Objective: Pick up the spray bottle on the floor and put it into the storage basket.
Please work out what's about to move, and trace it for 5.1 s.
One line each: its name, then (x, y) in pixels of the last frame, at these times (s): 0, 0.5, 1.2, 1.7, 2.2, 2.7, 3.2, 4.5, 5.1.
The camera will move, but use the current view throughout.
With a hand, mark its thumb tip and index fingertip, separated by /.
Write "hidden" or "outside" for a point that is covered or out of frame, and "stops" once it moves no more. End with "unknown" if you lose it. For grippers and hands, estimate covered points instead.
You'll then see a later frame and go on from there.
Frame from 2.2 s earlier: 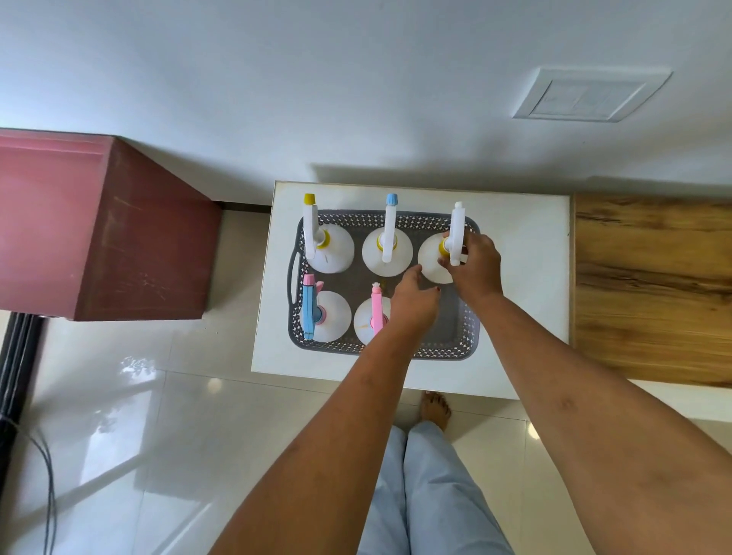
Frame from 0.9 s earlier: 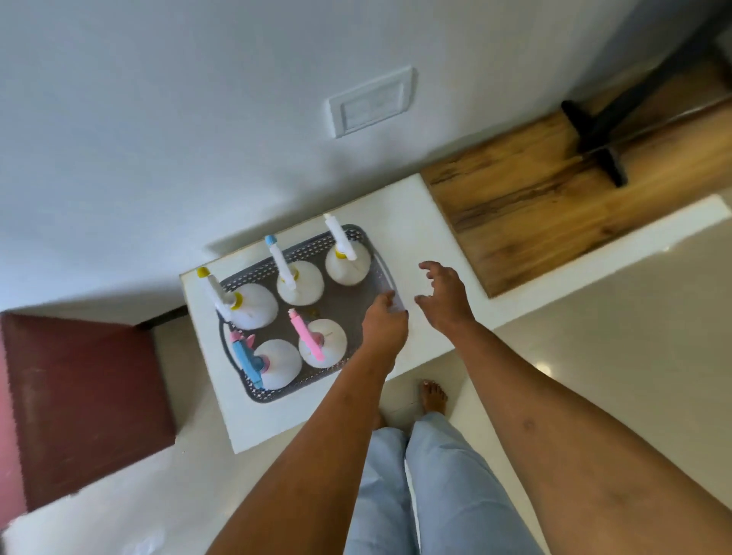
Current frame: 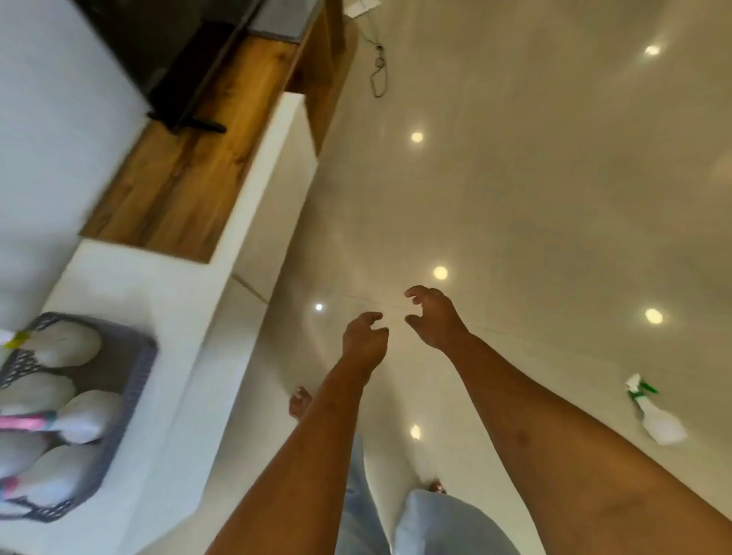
white spray bottle with green trigger: (657, 417) (657, 417) (657, 417) (663, 416) (652, 411) (657, 316) (500, 233) (82, 337) (64, 353)
left hand: (384, 328)/(381, 311) (581, 351)/(578, 340) (652, 369)/(653, 365) (632, 390)/(631, 387) (638, 386)/(634, 380) (673, 307)/(658, 295) (499, 243)/(480, 235) (103, 353)/(69, 346) (76, 380)/(60, 365)
right hand: (408, 318)/(405, 295) (592, 356)/(590, 338) (661, 387)/(662, 377) (651, 411)/(657, 402) (646, 408)/(648, 401) (658, 306)/(659, 304) (494, 226)/(492, 220) (71, 342)/(51, 333) (60, 357)/(58, 351)

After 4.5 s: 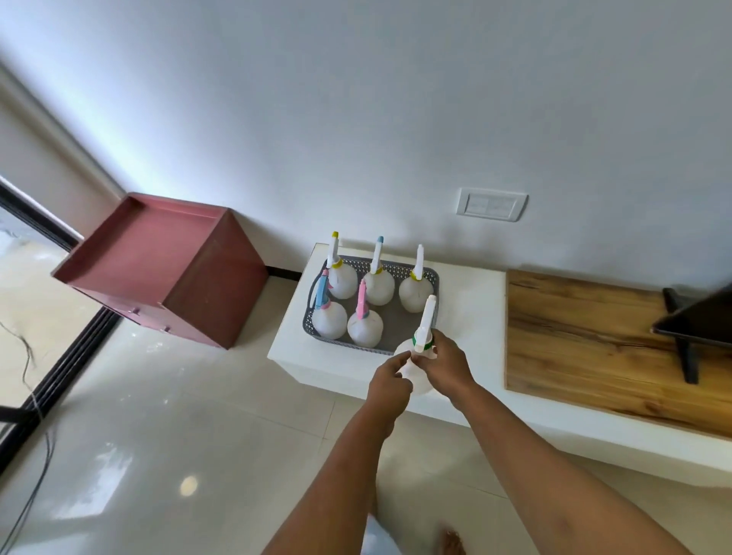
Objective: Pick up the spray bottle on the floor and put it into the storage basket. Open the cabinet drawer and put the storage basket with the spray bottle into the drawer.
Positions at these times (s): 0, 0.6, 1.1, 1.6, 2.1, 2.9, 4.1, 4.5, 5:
white spray bottle with green trigger: (417, 357) (407, 316) (404, 322) stops
white cabinet drawer: (383, 397) (383, 397) (383, 397) (383, 397) (383, 397) (383, 397) (389, 396) (388, 397) (386, 412)
left hand: (405, 390)/(410, 354) (386, 339)/(397, 317) (389, 341)/(398, 319) (391, 346)/(400, 324) (379, 353)/(390, 333) (312, 401)/(312, 378) (275, 379)/(278, 356) (275, 384)/(277, 357) (275, 419)/(256, 388)
right hand: (413, 356)/(419, 335) (403, 318)/(407, 312) (399, 321)/(402, 315) (400, 321)/(408, 315) (409, 341)/(423, 319) (378, 391)/(397, 386) (351, 391)/(361, 380) (350, 396)/(382, 387) (342, 442)/(350, 407)

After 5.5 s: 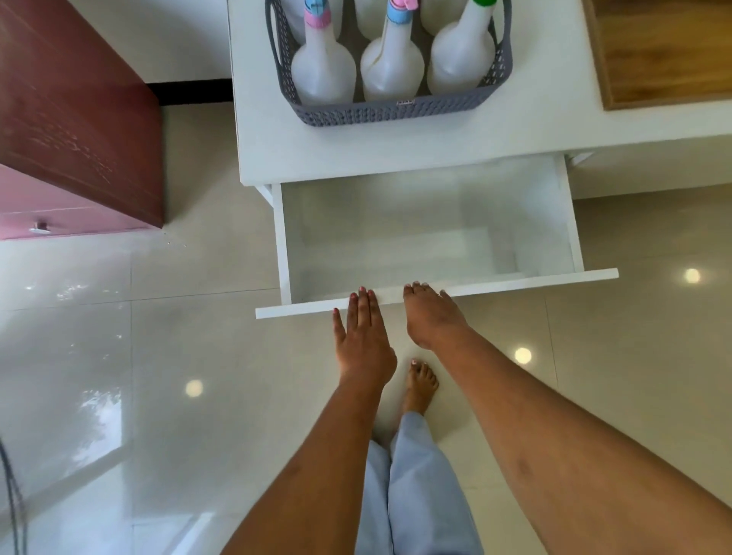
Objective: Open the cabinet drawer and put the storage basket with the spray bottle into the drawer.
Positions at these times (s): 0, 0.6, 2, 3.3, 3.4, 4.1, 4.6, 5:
white spray bottle with green trigger: (467, 44) (467, 44) (467, 44) (467, 44) (473, 41) (502, 193) (500, 289) (494, 298)
gray perforated storage basket: (389, 52) (389, 52) (389, 52) (392, 41) (394, 47) (412, 180) (411, 264) (415, 277)
white cabinet drawer: (429, 240) (436, 275) (433, 282) stops
left hand: (376, 337)/(365, 288) (403, 395)/(376, 358) (369, 293)/(357, 286) outside/(291, 22) outside/(296, 26) (313, 172)/(303, 177) (316, 270)/(306, 268) (330, 273)/(315, 280)
right hand: (419, 311)/(409, 278) (433, 378)/(427, 382) (449, 244)/(435, 242) (496, 24)/(493, 16) (501, 27)/(496, 22) (534, 165)/(524, 169) (526, 254)/(523, 247) (525, 267)/(523, 259)

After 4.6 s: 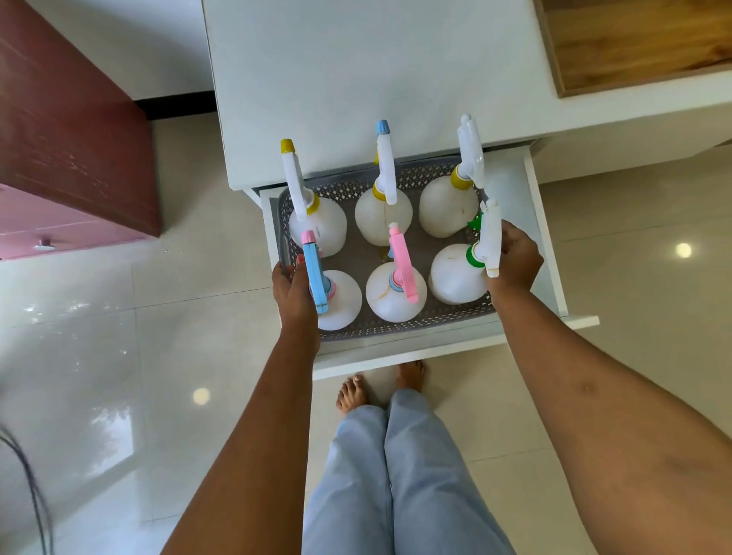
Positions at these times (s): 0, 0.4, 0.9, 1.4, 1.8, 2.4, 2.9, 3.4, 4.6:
white spray bottle with green trigger: (467, 266) (466, 276) (454, 265) (443, 266) (437, 267) (428, 277) (422, 271) (419, 269) (448, 290)
gray perforated storage basket: (389, 251) (396, 263) (398, 255) (394, 264) (393, 271) stops
left hand: (300, 261)/(293, 260) (315, 264)/(304, 272) (332, 252)/(324, 264) (333, 263)/(330, 273) (330, 270)/(336, 283) (340, 320)/(317, 322) (400, 280)/(387, 267) (401, 270)/(389, 261) (422, 312)/(407, 290)
right hand: (488, 233)/(487, 227) (492, 246)/(491, 238) (472, 244)/(473, 237) (464, 256)/(463, 245) (464, 271)/(464, 257) (440, 317)/(440, 295) (422, 277)/(427, 263) (405, 268)/(426, 265) (437, 310)/(456, 283)

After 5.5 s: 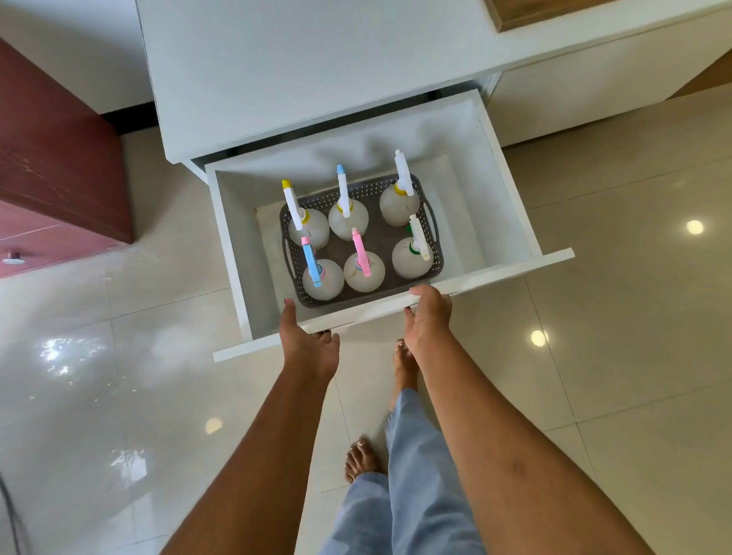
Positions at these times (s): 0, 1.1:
white cabinet drawer: (375, 225) (353, 160)
left hand: (297, 295)/(313, 328) (231, 149)/(275, 201)
right hand: (407, 291)/(425, 289) (388, 127)/(387, 155)

